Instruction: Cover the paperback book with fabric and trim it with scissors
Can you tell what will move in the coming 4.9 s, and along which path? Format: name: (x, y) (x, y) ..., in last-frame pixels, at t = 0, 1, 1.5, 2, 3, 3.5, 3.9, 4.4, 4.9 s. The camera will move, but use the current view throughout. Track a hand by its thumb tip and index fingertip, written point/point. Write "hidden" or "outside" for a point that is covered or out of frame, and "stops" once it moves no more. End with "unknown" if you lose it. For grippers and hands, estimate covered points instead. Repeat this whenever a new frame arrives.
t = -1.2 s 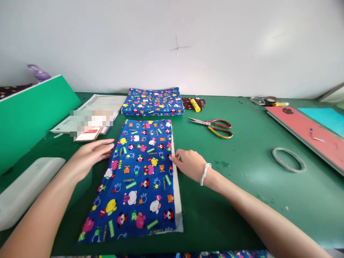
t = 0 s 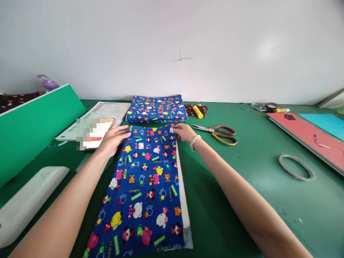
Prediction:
left hand: (134, 134)/(129, 126) (134, 134)/(129, 126) (132, 130)/(128, 123) (147, 140)/(147, 131) unknown
right hand: (173, 130)/(173, 129) (177, 123)/(174, 127) (173, 128)/(172, 123) (170, 132)/(171, 126) (167, 133)/(170, 127) (180, 128)/(179, 126) (186, 239)/(181, 213) (187, 231)/(180, 215) (191, 232)/(184, 218)

